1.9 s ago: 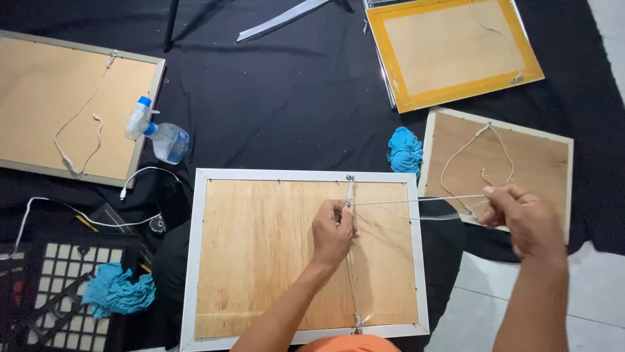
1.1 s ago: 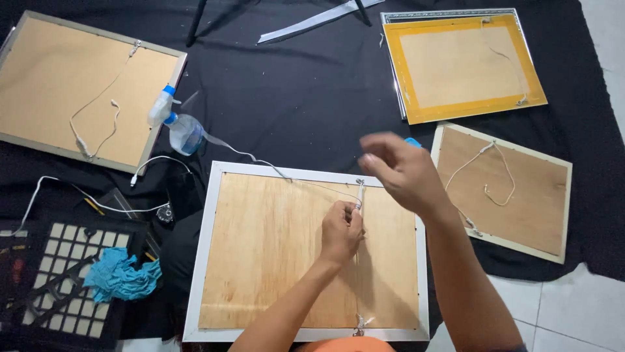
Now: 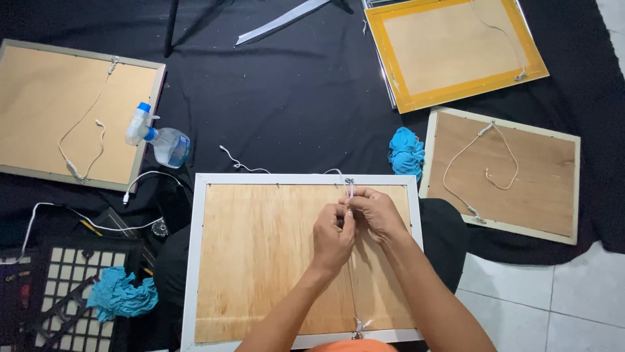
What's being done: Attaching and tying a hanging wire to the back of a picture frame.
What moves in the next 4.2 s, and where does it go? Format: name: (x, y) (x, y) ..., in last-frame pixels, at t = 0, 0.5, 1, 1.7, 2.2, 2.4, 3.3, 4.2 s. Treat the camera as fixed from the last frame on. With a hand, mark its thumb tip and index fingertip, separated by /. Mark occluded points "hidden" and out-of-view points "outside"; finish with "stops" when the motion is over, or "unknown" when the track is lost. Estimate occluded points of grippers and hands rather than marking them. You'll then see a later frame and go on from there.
right hand: (346, 201)/(346, 193) (366, 204)/(376, 195) (534, 166)/(538, 158) (358, 197)/(360, 201) (343, 201)/(345, 200) (345, 203)/(347, 197) (483, 189)/(487, 187) (359, 201)/(359, 204)

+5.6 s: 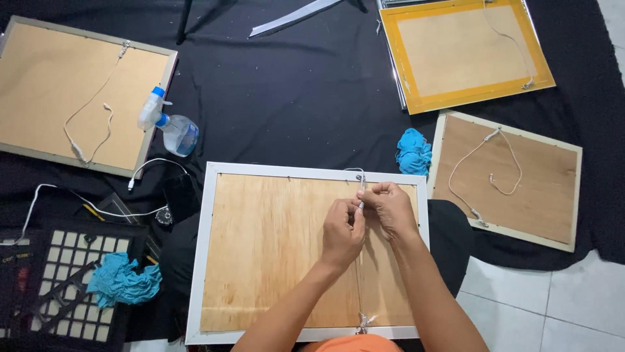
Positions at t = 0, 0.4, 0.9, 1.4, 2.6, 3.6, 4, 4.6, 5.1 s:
white hanging cord: (361, 204) (362, 203) (359, 202) (354, 204) (345, 201) (353, 202) (351, 198) stops
right hand: (357, 192)/(371, 188) (368, 194)/(382, 192) (477, 184)/(476, 187) (352, 182)/(357, 139) (345, 199)/(340, 196) (349, 189)/(351, 181) (352, 188)/(356, 187) (353, 189)/(355, 187) (355, 187)/(359, 180)

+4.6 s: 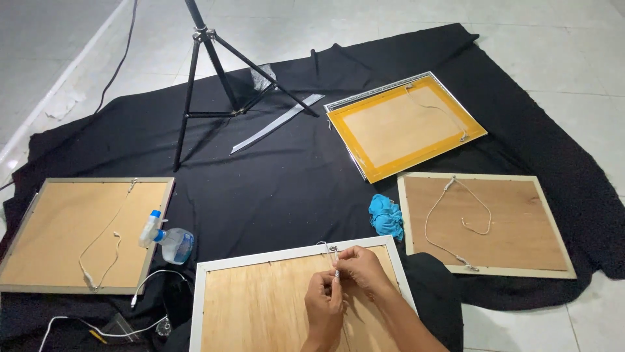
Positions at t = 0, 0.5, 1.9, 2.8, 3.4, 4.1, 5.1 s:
white hanging cord: (337, 272) (339, 270) (339, 269) (341, 269) (342, 270) (223, 252) (338, 270)
right hand: (337, 264)/(339, 261) (338, 261)/(341, 255) (340, 258)/(341, 254) (346, 266)/(347, 264) (408, 218)/(413, 212) (298, 256)/(293, 242) (334, 261)/(329, 261)

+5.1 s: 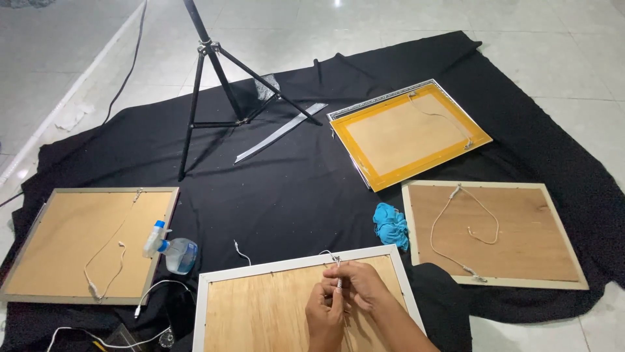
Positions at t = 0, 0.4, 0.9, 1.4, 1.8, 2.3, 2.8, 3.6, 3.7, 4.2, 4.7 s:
right hand: (335, 272)/(329, 273) (331, 276)/(326, 274) (344, 273)/(343, 282) (366, 251)/(360, 256) (331, 211)/(322, 212) (354, 267)/(357, 281) (341, 272)/(340, 279) (344, 275)/(340, 274) (345, 274)/(342, 271) (342, 271)/(346, 263) (347, 274)/(349, 273)

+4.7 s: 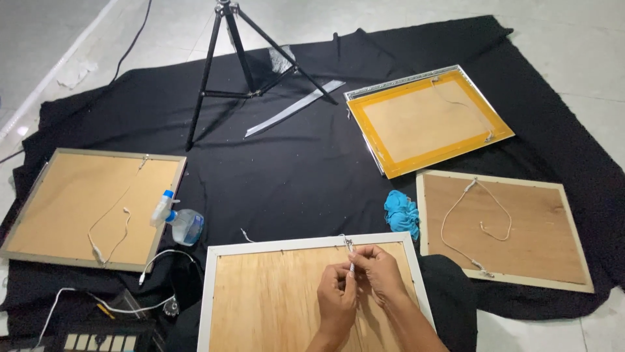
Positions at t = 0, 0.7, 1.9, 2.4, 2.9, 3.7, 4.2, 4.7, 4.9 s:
right hand: (353, 255)/(355, 255) (405, 255)/(410, 253) (355, 252)/(356, 256) (345, 255)/(350, 255) (356, 251)/(361, 246) (351, 251)/(359, 247) (344, 251)/(351, 245) (346, 258)/(353, 250) (347, 261)/(354, 249)

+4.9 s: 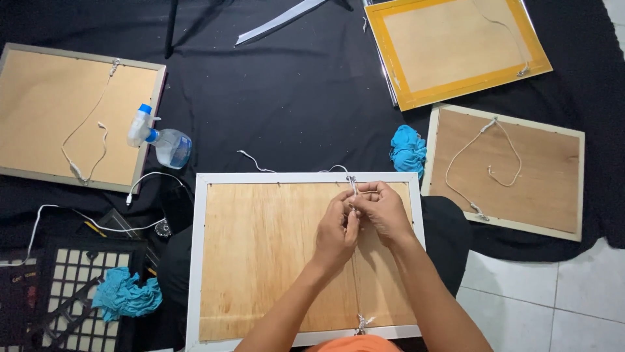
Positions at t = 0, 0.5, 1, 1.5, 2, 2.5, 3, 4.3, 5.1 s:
left hand: (356, 215)/(354, 221) (355, 216)/(356, 222) (355, 215)/(354, 221) (354, 211)/(355, 217) (355, 210)/(356, 215) (353, 209)/(355, 211) (355, 210)/(357, 216) (347, 210)/(352, 206) (352, 210)/(355, 217)
right hand: (350, 201)/(358, 189) (354, 195)/(357, 193) (353, 198)/(351, 194) (355, 208)/(351, 195) (359, 208)/(354, 205) (373, 204)/(377, 206) (362, 203)/(362, 207) (371, 183)/(370, 186) (359, 190)/(362, 186)

